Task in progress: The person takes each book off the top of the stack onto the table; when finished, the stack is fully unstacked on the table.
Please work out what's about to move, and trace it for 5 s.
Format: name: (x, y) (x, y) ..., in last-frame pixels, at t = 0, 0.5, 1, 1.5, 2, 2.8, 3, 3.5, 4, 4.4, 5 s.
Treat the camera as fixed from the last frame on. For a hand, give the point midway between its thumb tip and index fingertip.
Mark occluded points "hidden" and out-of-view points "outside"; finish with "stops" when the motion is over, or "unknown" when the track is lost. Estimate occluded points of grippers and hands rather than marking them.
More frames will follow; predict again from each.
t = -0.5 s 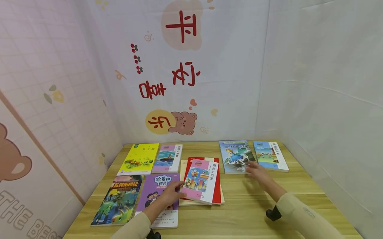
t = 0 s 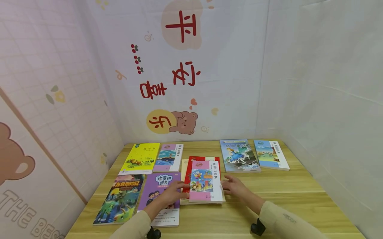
pink and white book with colorful city picture: (205, 181) (207, 181) (211, 182) (219, 184) (241, 190) (249, 199) stops
red book: (202, 178) (202, 178) (202, 178) (202, 178) (202, 178) (202, 178) (202, 178) (202, 179) (204, 180) (213, 177) (257, 176)
right hand: (224, 181) (222, 182) (223, 184) (231, 182) (253, 189) (249, 188) (233, 184) (221, 181) (221, 178) (229, 173) (272, 174)

